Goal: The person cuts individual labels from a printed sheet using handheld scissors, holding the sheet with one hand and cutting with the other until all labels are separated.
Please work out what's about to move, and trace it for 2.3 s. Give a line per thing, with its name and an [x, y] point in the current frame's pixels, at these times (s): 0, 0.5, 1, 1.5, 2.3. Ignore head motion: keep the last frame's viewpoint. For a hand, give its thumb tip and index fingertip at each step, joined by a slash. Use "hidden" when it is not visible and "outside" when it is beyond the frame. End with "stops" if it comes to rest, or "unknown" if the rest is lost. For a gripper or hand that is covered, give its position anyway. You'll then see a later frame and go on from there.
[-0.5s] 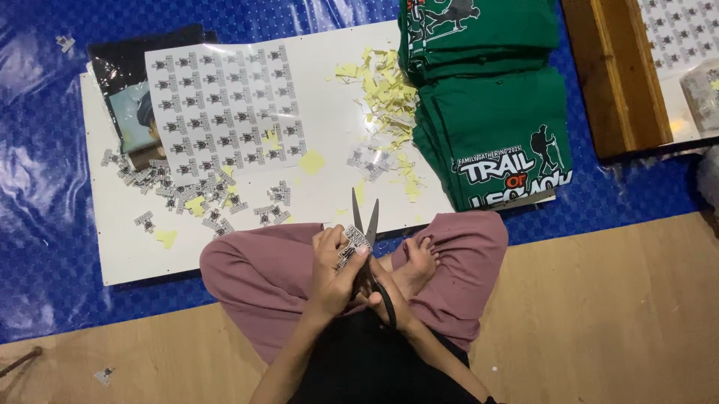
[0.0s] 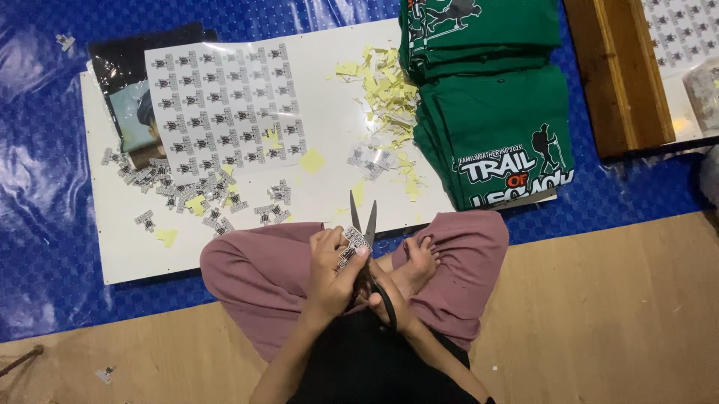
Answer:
left hand: [363, 248]/[348, 269] [362, 252]/[353, 250] [362, 243]/[353, 263] [364, 244]/[354, 266] [354, 242]/[348, 256]
right hand: [373, 299]/[349, 244] [374, 295]/[353, 259] [375, 291]/[355, 241] [373, 295]/[352, 241] [376, 299]/[345, 255]

